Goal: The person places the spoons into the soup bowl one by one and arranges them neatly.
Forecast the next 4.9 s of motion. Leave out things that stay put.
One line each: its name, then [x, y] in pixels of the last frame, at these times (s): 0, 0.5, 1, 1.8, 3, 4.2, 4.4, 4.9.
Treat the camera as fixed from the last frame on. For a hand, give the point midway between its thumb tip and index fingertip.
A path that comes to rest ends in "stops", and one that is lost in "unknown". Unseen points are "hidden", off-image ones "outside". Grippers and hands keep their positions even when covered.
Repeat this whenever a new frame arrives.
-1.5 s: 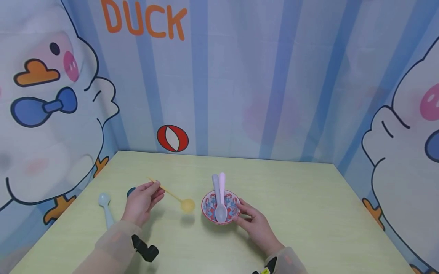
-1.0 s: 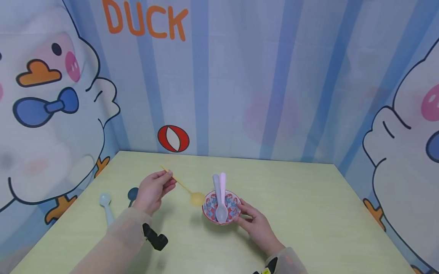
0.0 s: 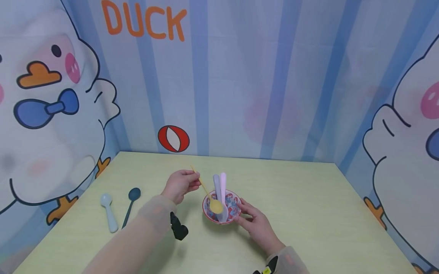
yellow long-handled spoon: [208, 193] [212, 199] [215, 200] stops
left hand: [200, 171] [207, 175] [210, 177] [213, 180] [198, 178] [163, 192] [157, 195] [147, 201]

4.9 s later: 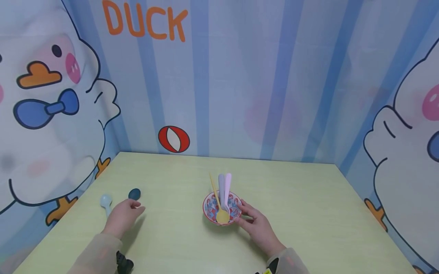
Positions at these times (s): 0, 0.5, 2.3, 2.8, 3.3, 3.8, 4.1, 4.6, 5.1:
dark teal long-handled spoon: [134, 196] [134, 196] hidden [142, 209] [141, 207] [144, 204] [143, 202] [143, 200] [143, 198]
left hand: [147, 202] [137, 204] unknown

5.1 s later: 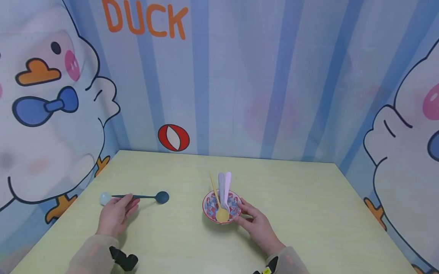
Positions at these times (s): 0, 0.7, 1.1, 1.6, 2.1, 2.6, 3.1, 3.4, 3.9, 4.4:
dark teal long-handled spoon: [143, 196] [153, 193] [162, 188] [173, 185] [184, 183] [192, 185] [197, 187] [200, 190] [206, 198] [208, 200]
left hand: [138, 188] [145, 181] [152, 177] [163, 173] [173, 171] [180, 171] [186, 174] [189, 177] [196, 181] [200, 181]

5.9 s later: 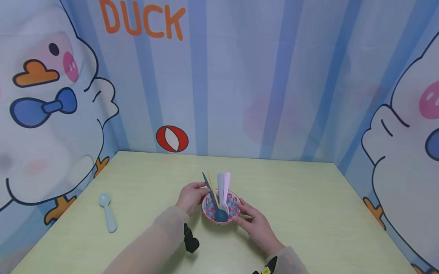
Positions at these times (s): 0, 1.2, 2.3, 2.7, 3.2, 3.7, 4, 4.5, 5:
light blue spoon: [108, 212] [108, 212] [108, 212] [108, 212] [108, 212] [108, 212] [111, 211] [114, 210] [123, 207]
left hand: [209, 183] [200, 183] [164, 188] [147, 191] [128, 194] [118, 206] [117, 210] [117, 214] [123, 211]

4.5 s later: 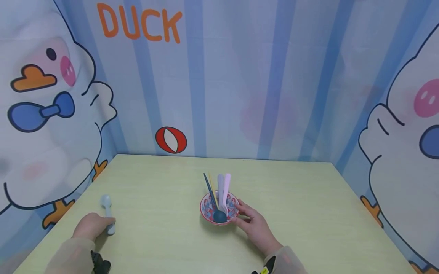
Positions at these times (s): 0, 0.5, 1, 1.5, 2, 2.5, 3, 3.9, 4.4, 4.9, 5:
light blue spoon: [108, 214] [117, 211] [132, 203] [148, 196] [159, 191] [159, 187] [162, 188] [170, 192] [179, 192] [189, 192] [191, 193]
left hand: [116, 217] [122, 214] [137, 207] [152, 198] [157, 192] [157, 190] [158, 186] [167, 181] [176, 180] [186, 180] [188, 180]

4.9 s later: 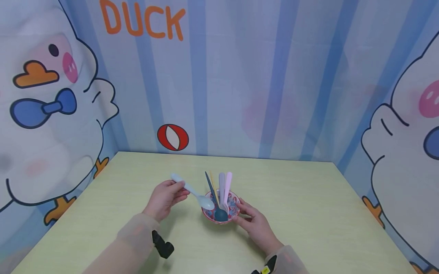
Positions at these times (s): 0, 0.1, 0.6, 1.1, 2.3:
light blue spoon: [193, 191] [195, 192] [204, 196] [208, 198] hidden
left hand: [187, 179] [189, 179] [198, 181] [202, 183] unknown

